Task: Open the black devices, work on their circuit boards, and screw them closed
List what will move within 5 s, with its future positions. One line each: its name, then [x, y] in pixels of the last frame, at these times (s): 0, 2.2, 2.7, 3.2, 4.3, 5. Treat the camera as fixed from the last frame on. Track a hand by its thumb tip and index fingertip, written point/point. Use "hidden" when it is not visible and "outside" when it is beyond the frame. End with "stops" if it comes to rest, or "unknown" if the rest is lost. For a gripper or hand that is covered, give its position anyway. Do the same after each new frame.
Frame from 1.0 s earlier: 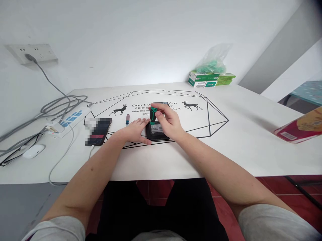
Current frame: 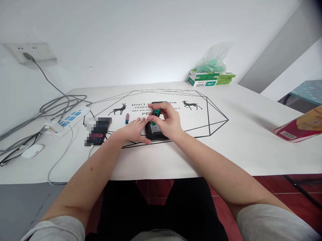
right hand: [148, 117]/[153, 110] [151, 113]/[151, 107] [147, 113]/[148, 107] [146, 114]/[148, 107] [151, 112]/[149, 106] [153, 112]/[152, 106]

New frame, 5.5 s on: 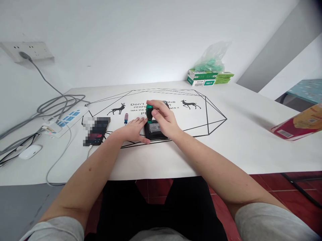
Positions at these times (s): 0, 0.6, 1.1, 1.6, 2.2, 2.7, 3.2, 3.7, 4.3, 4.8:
green and black screwdriver: [149, 114] [153, 115] [151, 115] [152, 114] [152, 114] [152, 115] [152, 115] [154, 104] [148, 106] [148, 106]
right hand: [151, 112]/[146, 105] [146, 115]/[153, 106] [154, 109]/[149, 105] [147, 114]/[148, 105] [148, 114]/[151, 106] [147, 114]/[151, 107] [146, 116]/[149, 108] [152, 102]/[155, 92] [144, 103]/[146, 96] [144, 99]/[148, 97]

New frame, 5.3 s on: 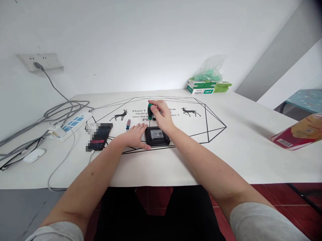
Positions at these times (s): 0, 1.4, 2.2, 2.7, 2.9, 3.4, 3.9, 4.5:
right hand: [152, 105]/[147, 103] [147, 112]/[149, 107] [152, 109]/[145, 105] [148, 110]/[146, 103] [150, 109]/[149, 104] [151, 109]/[148, 106] [148, 111]/[147, 104] [147, 112]/[148, 103]

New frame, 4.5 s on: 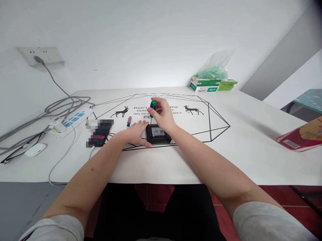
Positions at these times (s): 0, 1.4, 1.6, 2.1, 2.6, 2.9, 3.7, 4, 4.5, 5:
green and black screwdriver: [152, 110] [152, 110] [159, 106] [178, 128] [172, 123] stops
black square device: [158, 133] [158, 133] [158, 133] [157, 134] [140, 114] [144, 116] [145, 112] stops
black square device: hidden hidden [162, 111] [162, 111] [162, 111] [162, 111] [162, 110] [162, 110] [164, 109] [154, 107]
right hand: [149, 108]/[150, 99] [149, 109]/[150, 100] [159, 102]/[158, 95] [169, 122]/[170, 118] [141, 125]/[139, 112] [149, 123]/[145, 115] [155, 116]/[153, 116] [154, 116]/[159, 112] [158, 114]/[167, 109] [163, 100]/[157, 107]

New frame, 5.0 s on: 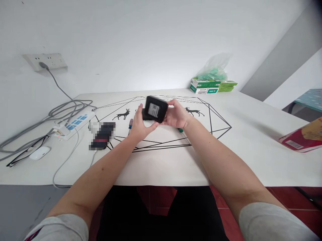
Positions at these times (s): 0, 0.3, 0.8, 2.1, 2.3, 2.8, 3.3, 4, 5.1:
green and black screwdriver: [180, 129] [180, 129] [170, 115] [163, 112] [162, 112] [163, 113] [166, 112] [164, 111] [166, 110]
black square device: [156, 109] [149, 119] [158, 135] stops
left hand: [155, 124]/[143, 105] [154, 128]/[141, 108] [160, 146]/[161, 127] [160, 144]/[160, 127] [159, 144]/[160, 127] [156, 146]/[151, 124] [156, 144]/[152, 125] [156, 146]/[149, 121] [154, 145]/[150, 124]
right hand: [165, 102]/[159, 109] [156, 111]/[158, 123] [165, 116]/[164, 108] [157, 108]/[159, 104] [158, 108]/[158, 104] [163, 107]/[158, 105] [160, 105]/[164, 105] [167, 104]/[161, 102] [161, 106]/[164, 103]

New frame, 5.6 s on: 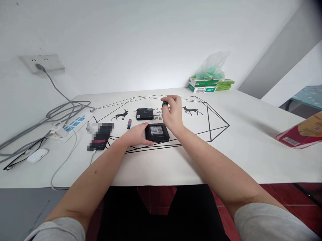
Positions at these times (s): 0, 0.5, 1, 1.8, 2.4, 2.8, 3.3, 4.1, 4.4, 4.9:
green and black screwdriver: [165, 108] [163, 109] [163, 109] [166, 106] [164, 108] [165, 108] [162, 107] [158, 110] [156, 111] [153, 113]
left hand: [153, 144]/[149, 124] [153, 144]/[148, 123] [153, 144]/[148, 124] [153, 144]/[149, 124] [153, 144]/[149, 124] [153, 144]/[150, 124] [151, 132]/[149, 123] [152, 139]/[149, 125] [154, 146]/[151, 127] [157, 146]/[152, 125]
right hand: [165, 106]/[161, 101] [158, 107]/[163, 101] [167, 106]/[159, 100] [165, 104]/[164, 97] [162, 106]/[162, 100] [162, 106]/[162, 99] [161, 104]/[165, 96] [156, 108]/[160, 100] [154, 110]/[156, 102] [154, 111]/[148, 103]

